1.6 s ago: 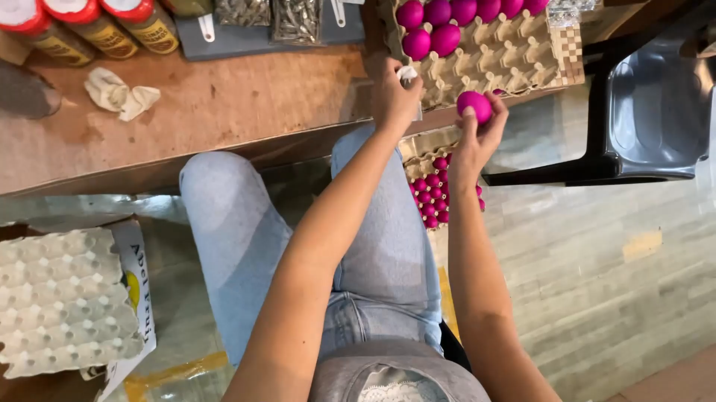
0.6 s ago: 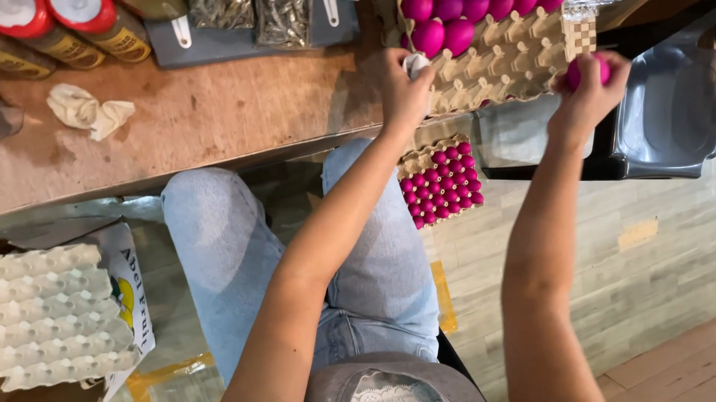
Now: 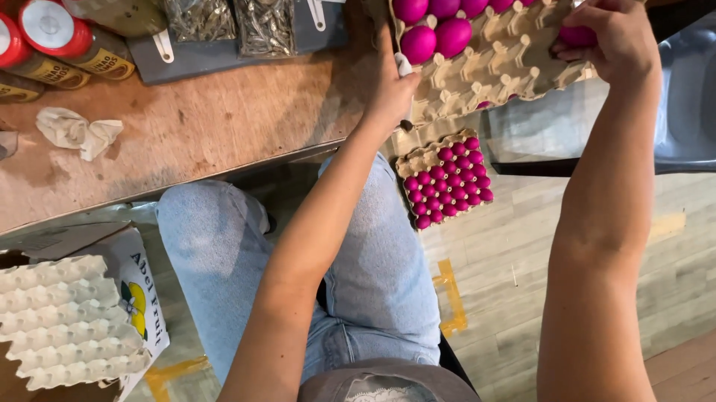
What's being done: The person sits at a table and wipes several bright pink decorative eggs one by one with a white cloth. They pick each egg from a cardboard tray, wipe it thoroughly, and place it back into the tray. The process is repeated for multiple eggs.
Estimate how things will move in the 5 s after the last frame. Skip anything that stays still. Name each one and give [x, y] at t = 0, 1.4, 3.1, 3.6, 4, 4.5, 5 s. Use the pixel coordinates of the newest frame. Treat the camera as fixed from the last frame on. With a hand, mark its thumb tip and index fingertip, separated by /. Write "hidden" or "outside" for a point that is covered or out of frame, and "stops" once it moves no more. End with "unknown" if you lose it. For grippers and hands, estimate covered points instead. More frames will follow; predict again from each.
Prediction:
brown cardboard egg tray: [487, 33] [314, 178] [315, 170] [317, 169] stops
white wiping cloth: [403, 66] [239, 255] [244, 256] [242, 253] [244, 248] stops
bright pink egg: [578, 33] [432, 184] hidden hidden hidden [390, 92] [334, 195]
left hand: [418, 73]/[386, 22] [267, 259]/[226, 214] [271, 259]/[230, 211] [268, 257]/[225, 217] [271, 252]/[230, 215] [269, 248]/[231, 209] [275, 253]/[235, 212]
right hand: [569, 17]/[573, 20] [417, 194]/[427, 177] unknown

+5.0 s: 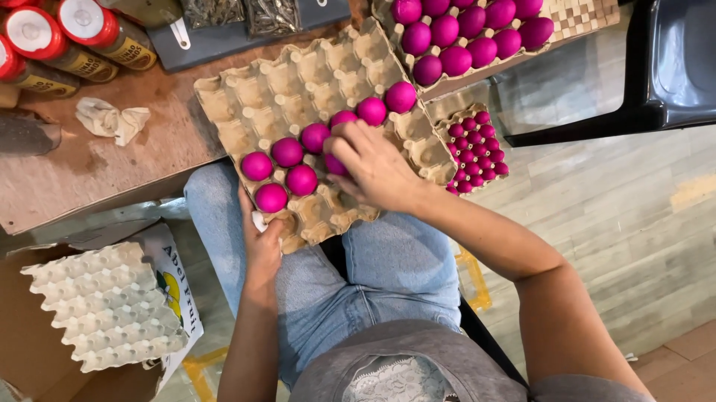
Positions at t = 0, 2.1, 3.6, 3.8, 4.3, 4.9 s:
brown cardboard egg tray: [322, 134] [312, 150] [267, 202] [275, 191] [290, 165] [291, 167]
white wiping cloth: [260, 221] [245, 236] hidden [227, 260] [238, 240] [234, 243]
bright pink egg: [535, 32] [535, 32] [535, 32] [535, 32] [543, 33] [575, 45]
bright pink egg: [407, 10] [460, 21] hidden hidden hidden hidden
left hand: [287, 225]/[246, 188] [276, 232]/[229, 207] [242, 275]/[255, 273] [258, 265]/[263, 269] [280, 254]/[274, 245] [279, 256]/[271, 246]
right hand: [328, 176]/[329, 150] [455, 20]/[467, 14] [425, 148]/[428, 148] [499, 123]/[503, 117] [543, 30]/[558, 7] [603, 39]/[581, 18]

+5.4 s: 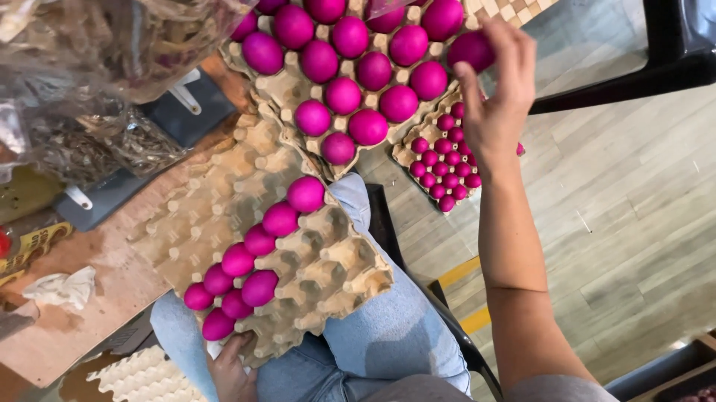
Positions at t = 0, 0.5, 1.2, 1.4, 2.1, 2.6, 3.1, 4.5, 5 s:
brown cardboard egg tray: [257, 240] [263, 234] [281, 219] [278, 215] [285, 211] [278, 217] [280, 217] [374, 55] [307, 94]
white wiping cloth: [214, 348] [216, 342] [226, 333] [226, 328] [227, 324] [220, 332] [231, 326] [288, 147] [287, 259]
bright pink egg: [305, 194] [305, 194] [305, 194] [306, 200] [280, 205] [287, 83] [271, 131] hidden hidden
left hand: [261, 343]/[253, 335] [249, 329]/[237, 321] [253, 318]/[208, 297] [252, 319]/[208, 294] [253, 329]/[203, 290] [246, 334]/[196, 294] [259, 327]/[205, 295] [305, 143]/[247, 103] [266, 250]/[257, 190]
right hand: [460, 58]/[485, 23] outside [340, 225]/[344, 207] [321, 234]/[294, 205] [279, 233]/[258, 203] [289, 96]/[281, 64] [320, 217]/[338, 200] unknown

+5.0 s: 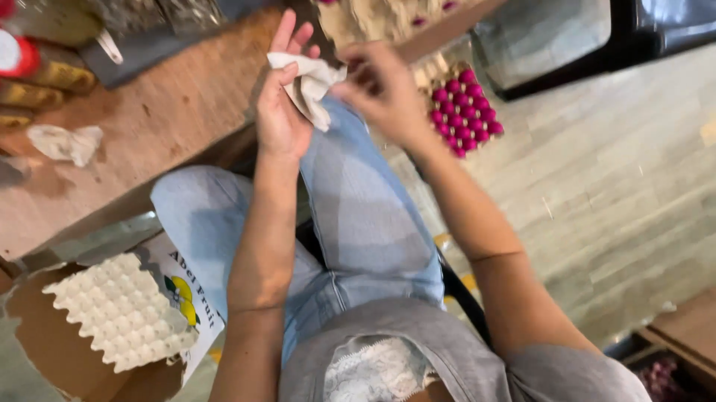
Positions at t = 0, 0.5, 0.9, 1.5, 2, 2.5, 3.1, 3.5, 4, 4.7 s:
white wiping cloth: [308, 83] [348, 122] [377, 116] [383, 116] [390, 109] [391, 109] [388, 110] [399, 95] [360, 106] [293, 190]
bright pink egg: [419, 124] [419, 124] [419, 124] [419, 124] [415, 116] [417, 116] [419, 117] [435, 109] [374, 124] [317, 167]
left hand: [292, 66]/[289, 20] [349, 113]/[346, 98] [367, 98]/[360, 104] [373, 103]/[366, 107] [386, 102]/[374, 102] [392, 105]/[376, 101] [370, 107]/[374, 96] [386, 88]/[381, 87] [339, 119]/[347, 97] [272, 208]/[274, 209]
right hand: [344, 78]/[344, 56] [396, 116]/[389, 110] [410, 167]/[409, 164] [418, 126]/[424, 123] [405, 118]/[422, 109] [411, 117]/[424, 109] [413, 116]/[428, 109] [436, 104]/[448, 102] [362, 140]/[383, 105] [268, 172]/[252, 182]

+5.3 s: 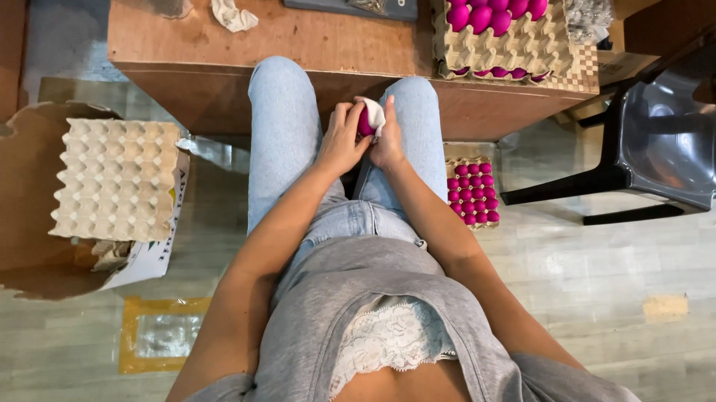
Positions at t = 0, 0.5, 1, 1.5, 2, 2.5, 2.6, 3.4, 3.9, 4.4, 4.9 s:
white wiping cloth: [373, 114] [366, 114] [359, 114] [355, 121] [354, 117] [363, 116] [360, 120] [353, 117] [358, 113] [359, 122] [378, 108]
left hand: [370, 137]/[364, 105] [358, 135]/[358, 104] [358, 135]/[352, 104] [354, 132]/[351, 84] [356, 127]/[345, 80] [355, 133]/[350, 81] [353, 133]/[354, 82] [345, 130]/[344, 103] [354, 132]/[353, 101] [351, 133]/[356, 100] [360, 129]/[366, 94]
right hand: [390, 91]/[358, 97] [368, 101]/[356, 109] [361, 102]/[352, 101] [343, 109]/[343, 109] [350, 105]/[349, 106] [358, 108]/[356, 109] [347, 115]/[349, 108] [344, 112]/[353, 98] [352, 101]/[350, 105] [342, 116]/[345, 112] [375, 96]/[362, 113]

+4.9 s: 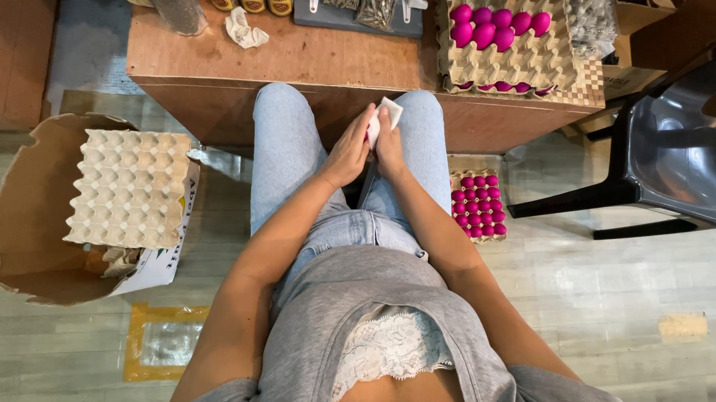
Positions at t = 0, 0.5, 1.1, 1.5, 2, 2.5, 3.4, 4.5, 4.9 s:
white wiping cloth: [384, 118] [381, 118] [369, 126] [379, 121] [377, 120] [366, 131] [380, 121] [373, 128] [371, 129]
right hand: [381, 107]/[368, 123] [379, 107]/[369, 119] [356, 115]/[357, 117] [372, 111]/[366, 120] [367, 113]/[362, 120] [347, 125]/[357, 120] [373, 113]/[369, 118] [364, 117]/[363, 115] [362, 119]/[362, 116]

